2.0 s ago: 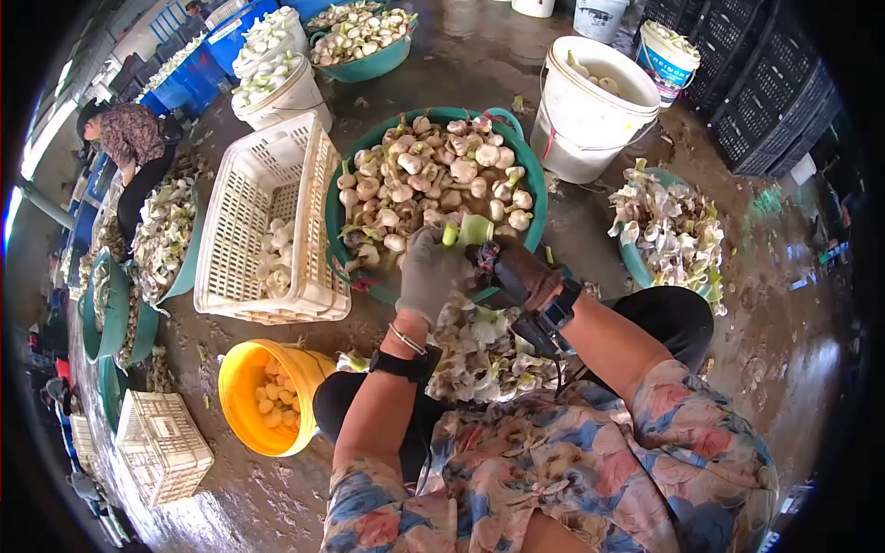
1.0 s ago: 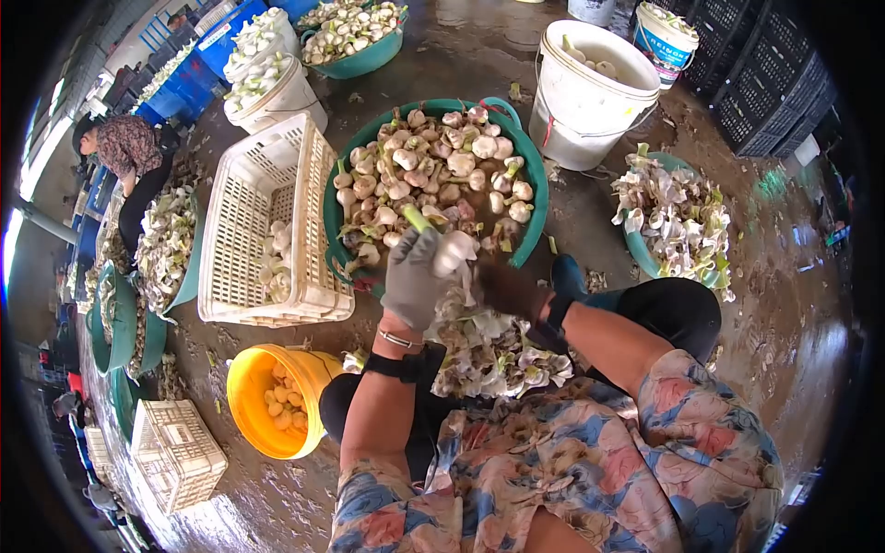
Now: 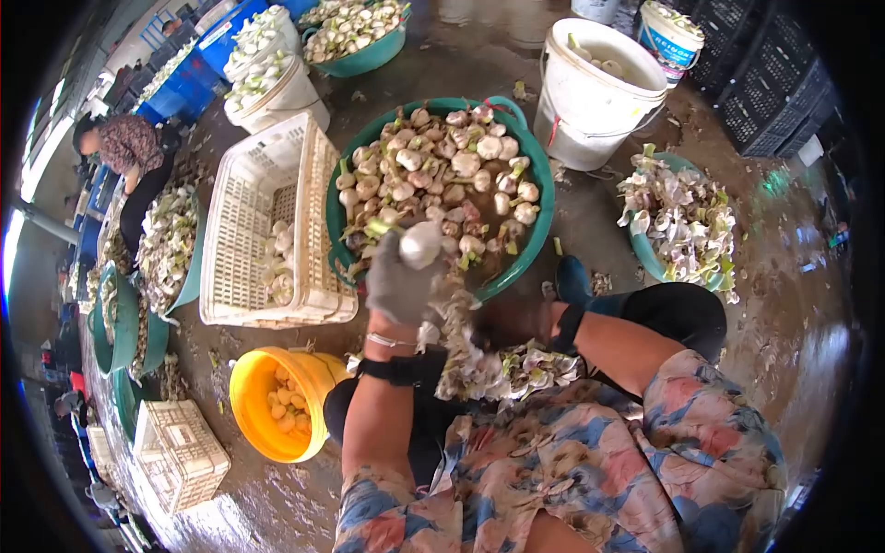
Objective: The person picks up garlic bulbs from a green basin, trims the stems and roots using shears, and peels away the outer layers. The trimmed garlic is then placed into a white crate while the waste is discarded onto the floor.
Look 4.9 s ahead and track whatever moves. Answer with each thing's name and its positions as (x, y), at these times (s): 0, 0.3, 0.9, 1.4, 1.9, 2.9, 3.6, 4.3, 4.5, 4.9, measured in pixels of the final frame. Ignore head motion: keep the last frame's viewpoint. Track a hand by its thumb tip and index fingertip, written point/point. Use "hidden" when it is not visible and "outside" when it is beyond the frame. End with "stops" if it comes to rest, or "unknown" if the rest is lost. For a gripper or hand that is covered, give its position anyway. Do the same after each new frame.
small dark trimming shears: (477, 211) (478, 190) (478, 158) (461, 227) (470, 237) hidden (469, 192) (436, 222) (453, 214) (464, 229)
garlic bulb: (420, 245) (250, 245) hidden hidden hidden hidden hidden hidden hidden hidden
garlic bulb: hidden hidden (466, 155) (439, 237) (434, 243) (439, 258) (262, 212) hidden hidden hidden
garlic bulb: hidden hidden hidden hidden hidden hidden hidden (403, 218) (422, 224) (430, 233)
left hand: (389, 233)/(410, 221) (270, 250)/(300, 241) (406, 216)/(411, 209) (458, 249)/(426, 220) (443, 241)/(435, 228) (422, 238)/(428, 233) (281, 236)/(309, 223) (412, 215)/(400, 212) (432, 231)/(411, 216) (449, 246)/(414, 218)
right hand: (488, 341)/(484, 333) (472, 244)/(478, 236) (472, 153)/(472, 151) (447, 228)/(440, 215) (459, 233)/(453, 234) (479, 251)/(481, 248) (465, 190)/(472, 179) (427, 227)/(432, 201) (447, 199)/(439, 199) (457, 222)/(449, 219)

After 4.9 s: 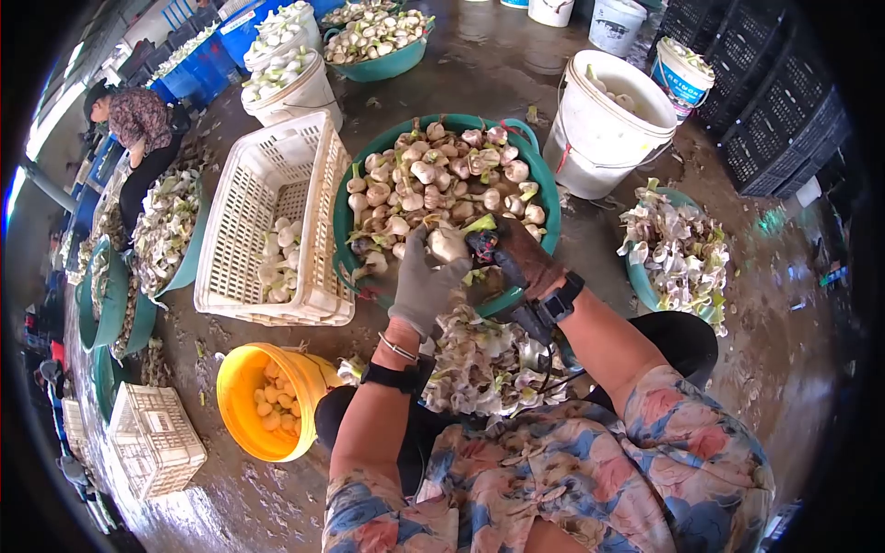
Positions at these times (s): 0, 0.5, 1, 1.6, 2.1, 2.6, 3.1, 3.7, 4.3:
small dark trimming shears: (481, 245) (485, 251) (491, 250) (478, 272) (493, 243) (506, 215) (503, 203) (501, 192) (485, 233)
garlic bulb: (447, 245) (440, 241) (459, 267) (434, 254) (421, 243) (511, 184) hidden hidden hidden
garlic bulb: (516, 170) (516, 170) (516, 170) (516, 170) (516, 170) (516, 170) (511, 166) (491, 191) (461, 246)
left hand: (465, 260)/(431, 228) (438, 239)/(429, 228) (448, 257)/(456, 248) (441, 263)/(438, 243) (393, 237)/(403, 234) (448, 238)/(449, 230) (457, 233)/(463, 233) (461, 232)/(458, 232) (477, 261)/(451, 227)
right hand: (475, 237)/(467, 233) (476, 244)/(468, 236) (491, 248)/(488, 237) (476, 276)/(467, 250) (505, 303)/(502, 304) (525, 172)/(504, 171) (517, 173)/(513, 162) (496, 199)/(501, 186) (480, 220)/(470, 232)

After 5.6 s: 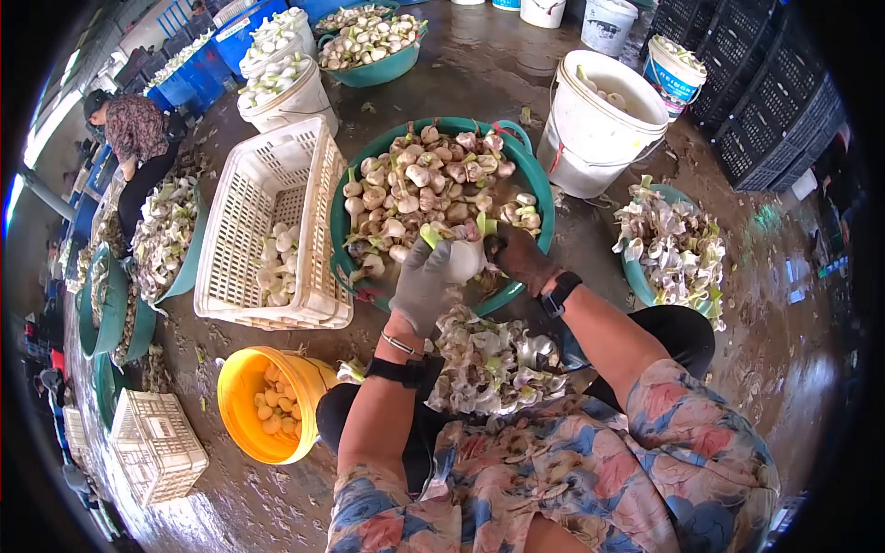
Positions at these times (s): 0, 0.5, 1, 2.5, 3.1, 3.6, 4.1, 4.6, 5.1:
small dark trimming shears: (492, 246) (518, 214) (541, 185) (487, 250) (478, 264) (495, 274) (506, 261) (514, 253) (510, 252)
garlic bulb: (460, 259) (439, 249) (525, 171) hidden hidden hidden hidden hidden hidden
garlic bulb: hidden hidden hidden (457, 253) (448, 251) (467, 273) (445, 264) (295, 221) hidden
left hand: (440, 240)/(447, 234) (408, 232)/(436, 221) (422, 222)/(441, 224) (473, 266)/(447, 238) (451, 251)/(449, 248) (462, 259)/(460, 252) (422, 247)/(446, 244) (320, 231)/(342, 221) (436, 234)/(442, 231)
right hand: (485, 248)/(478, 244) (485, 284)/(475, 275) (537, 169)/(531, 158) (484, 231)/(469, 246) (472, 252)/(460, 251) (481, 272)/(475, 276) (472, 357)/(468, 349) (517, 252)/(514, 245) (513, 255)/(506, 240)

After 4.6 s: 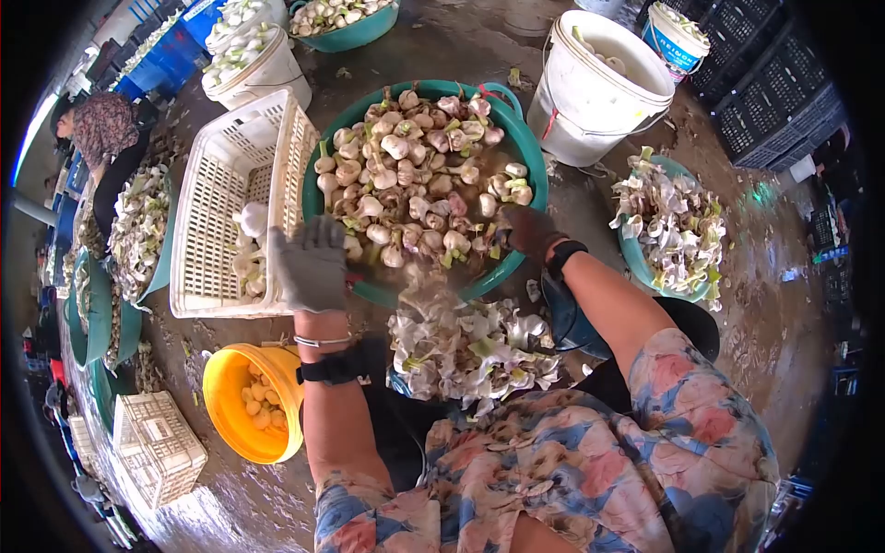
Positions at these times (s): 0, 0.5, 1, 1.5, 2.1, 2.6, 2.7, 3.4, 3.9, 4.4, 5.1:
small dark trimming shears: (503, 232) (499, 231) (475, 238) (479, 245) (482, 253) (491, 261) (490, 259) (499, 251) (489, 242) (482, 236) (473, 241)
garlic bulb: hidden hidden (458, 253) (452, 257) (438, 250) (443, 253) (448, 252) (437, 262) (291, 214) hidden hidden
garlic bulb: hidden hidden hidden hidden hidden hidden hidden hidden hidden (472, 236) (447, 252)
left hand: (282, 227)/(306, 211) (413, 222)/(421, 217) (476, 268)/(439, 223) (473, 278)/(432, 233) (439, 246)/(448, 237) (411, 231)/(446, 248) (427, 233)/(438, 237) (414, 243)/(429, 236) (275, 234)/(310, 207) (411, 221)/(415, 218) (466, 268)/(439, 233)
right hand: (507, 232)/(503, 224) (502, 234)/(495, 217) (466, 236)/(457, 230) (473, 237)/(462, 238) (469, 245)/(458, 238) (481, 238)/(459, 236) (490, 235)/(467, 233) (479, 255)/(479, 243) (470, 285)/(469, 278) (474, 237)/(476, 225) (460, 235)/(454, 230)

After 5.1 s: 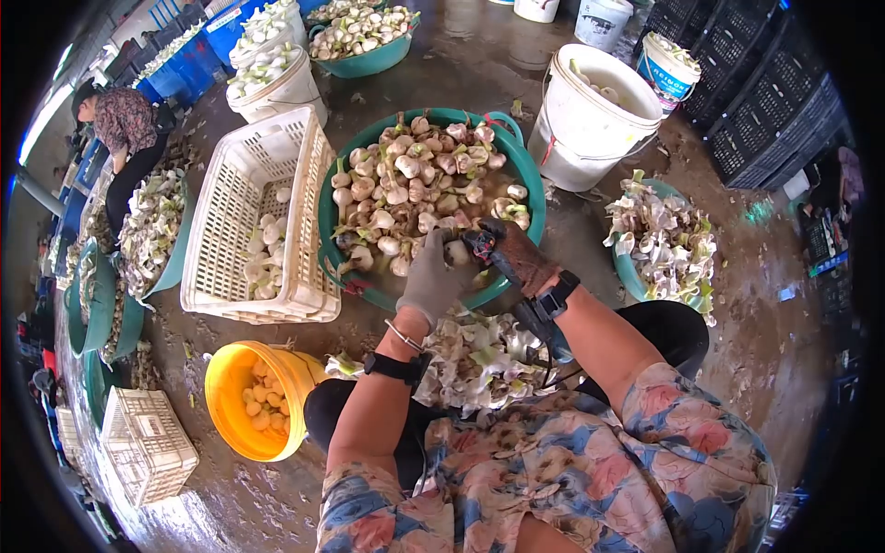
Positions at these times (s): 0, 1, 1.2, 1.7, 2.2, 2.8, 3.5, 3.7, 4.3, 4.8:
small dark trimming shears: (478, 242) (483, 261) (496, 258) (499, 260) (480, 265) (485, 234) (481, 252) (489, 243) (493, 262) (500, 237)
garlic bulb: (455, 252) (458, 255) (465, 259) (462, 265) (283, 221) hidden hidden hidden hidden hidden
garlic bulb: hidden hidden hidden hidden hidden (466, 241) (452, 247) (451, 237) (468, 268) (446, 246)
left hand: (472, 266)/(449, 235) (440, 231)/(459, 242) (443, 229)/(444, 240) (452, 242)/(460, 241) (281, 232)/(313, 214) (475, 258)/(448, 224) (434, 230)/(465, 237) (457, 235)/(458, 236) (464, 248)/(464, 241) (420, 227)/(444, 220)
right hand: (468, 236)/(461, 232) (474, 246)/(464, 248) (482, 251)/(471, 247) (486, 270)/(479, 259) (480, 274)/(472, 260) (477, 237)/(471, 230) (475, 244)/(466, 238) (479, 242)/(469, 237) (485, 253)/(472, 248) (478, 350)/(469, 340)

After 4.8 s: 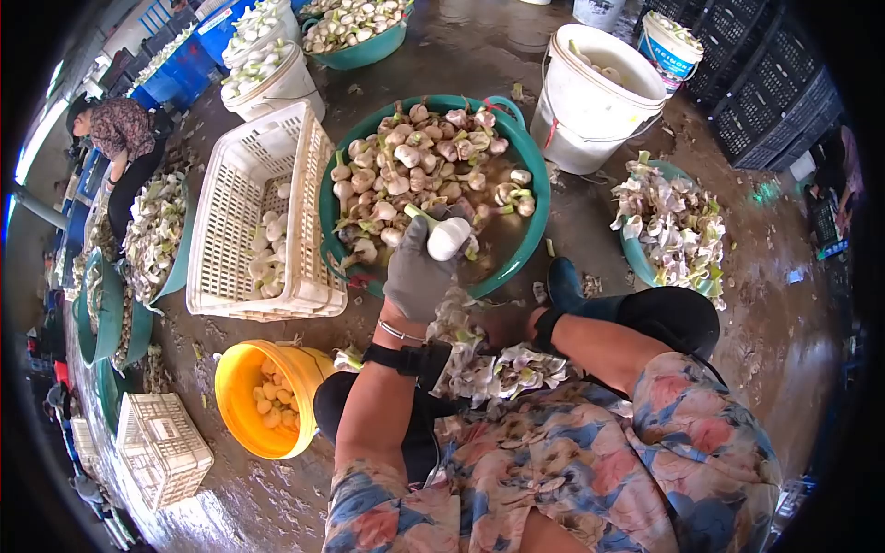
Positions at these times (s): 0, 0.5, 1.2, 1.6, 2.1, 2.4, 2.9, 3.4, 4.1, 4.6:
small dark trimming shears: (502, 226) (508, 201) (465, 249) (488, 228) (491, 231) (489, 235) (490, 241) (488, 248) hidden hidden
garlic bulb: (447, 238) (501, 178) hidden hidden hidden hidden hidden hidden hidden hidden
left hand: (418, 220)/(444, 211) (430, 212)/(436, 211) (424, 212)/(422, 209) (480, 251)/(454, 221) (474, 245)/(461, 219) (479, 246)/(462, 222) (453, 230)/(465, 227) (451, 229)/(444, 221) (444, 229)/(453, 221) (445, 226)/(461, 228)
right hand: (485, 341)/(476, 330) (516, 164)/(494, 161) (468, 247)/(462, 238) (479, 224)/(472, 223) (483, 221)/(476, 225) (481, 218)/(479, 236) (480, 235)/(471, 231) (481, 238)/(474, 240) (486, 315)/(473, 303) (487, 294)/(484, 284)

